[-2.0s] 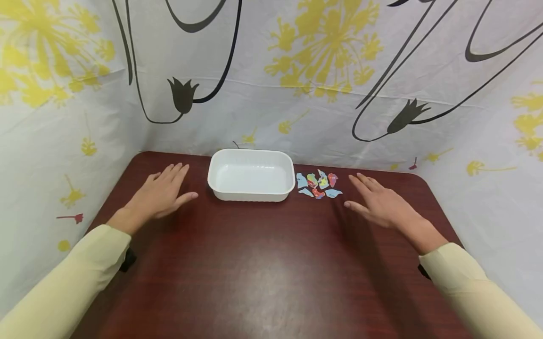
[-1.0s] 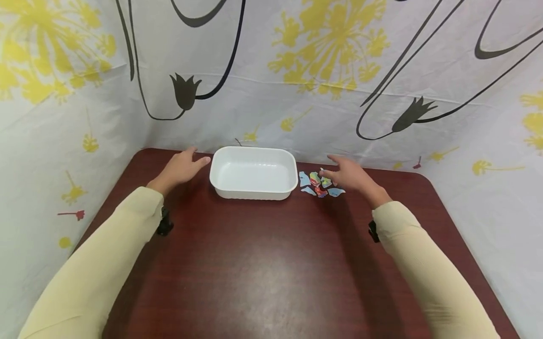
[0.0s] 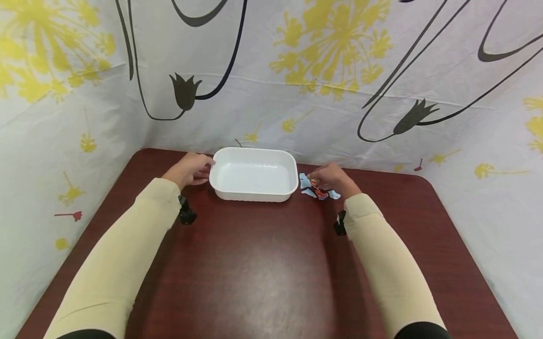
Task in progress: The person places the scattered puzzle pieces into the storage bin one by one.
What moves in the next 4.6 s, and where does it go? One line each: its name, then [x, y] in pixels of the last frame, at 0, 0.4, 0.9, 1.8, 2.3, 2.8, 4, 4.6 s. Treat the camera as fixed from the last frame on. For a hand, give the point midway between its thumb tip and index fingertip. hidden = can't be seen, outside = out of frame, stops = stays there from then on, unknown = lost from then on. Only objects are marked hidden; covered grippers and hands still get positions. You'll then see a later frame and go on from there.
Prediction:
light blue puzzle piece: [305, 181] [305, 181] [305, 181] [301, 179] [306, 175] [311, 170] [282, 165] [269, 165]
right hand: [314, 177] [311, 180] [308, 182] [311, 179] [318, 173] [321, 169] [291, 163] [278, 163]

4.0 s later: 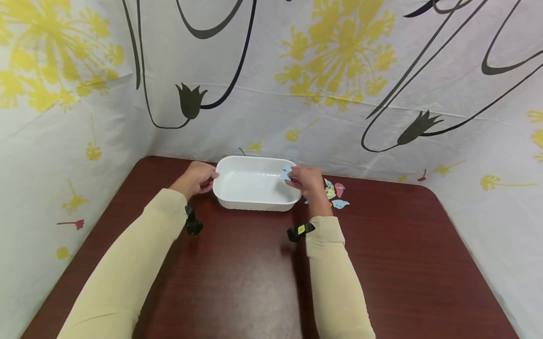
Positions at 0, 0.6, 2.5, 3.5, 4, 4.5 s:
light blue puzzle piece: [286, 173] [273, 173] hidden [234, 181] stops
right hand: [295, 172] [282, 171] unknown

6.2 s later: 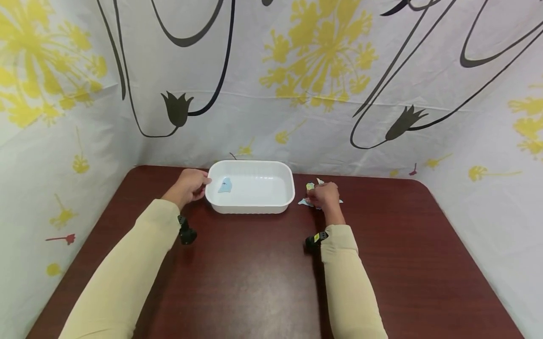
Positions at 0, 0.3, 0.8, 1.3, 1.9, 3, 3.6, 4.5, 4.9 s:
green and red puzzle piece: [310, 188] [310, 188] [310, 186] [312, 187] [316, 181] [286, 174] [269, 176] [253, 182] [247, 185]
right hand: [315, 189] [317, 192] [317, 195] [321, 189] [326, 179] [297, 172] [280, 174] [263, 180] [258, 184]

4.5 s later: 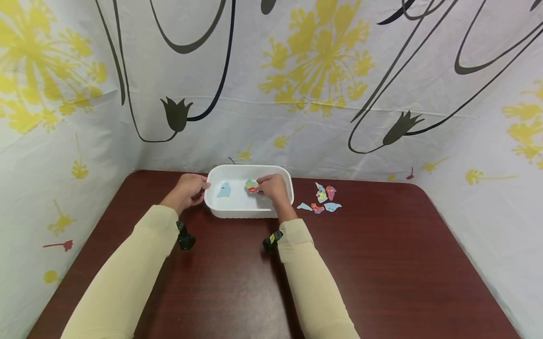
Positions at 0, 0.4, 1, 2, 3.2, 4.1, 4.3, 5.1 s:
green and red puzzle piece: [252, 186] [246, 189] [241, 189] stops
right hand: [262, 184] [257, 188] [252, 189] [252, 186] [281, 169] unknown

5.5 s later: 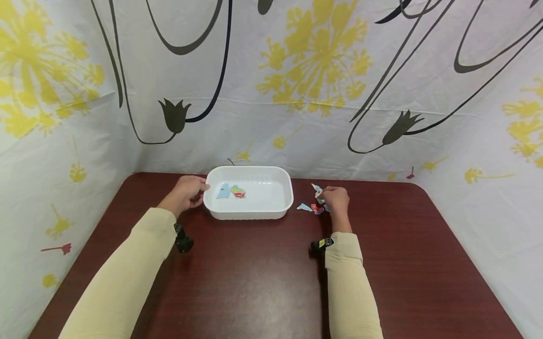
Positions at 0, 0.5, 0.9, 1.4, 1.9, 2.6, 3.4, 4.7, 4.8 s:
blue and yellow puzzle piece: [318, 193] [318, 191] [316, 189] [316, 180] [304, 173] [277, 177] [259, 184] [251, 194] [251, 194]
right hand: [326, 193] [327, 193] [330, 192] [326, 180] [313, 174] [286, 177] [268, 184] [263, 195] [263, 193]

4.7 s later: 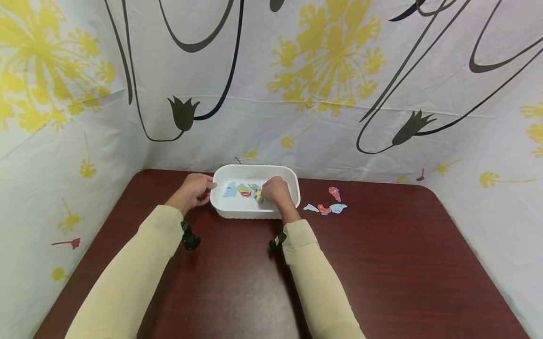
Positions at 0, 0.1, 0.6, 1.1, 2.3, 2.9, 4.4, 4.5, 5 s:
red and orange puzzle piece: [323, 209] [323, 209] [323, 209] [323, 209] [323, 209] [323, 209] [328, 200] [328, 198] [319, 185]
right hand: [270, 194] [270, 192] [279, 179] [303, 177] [333, 203] [328, 208] [337, 200] [337, 198] [328, 184]

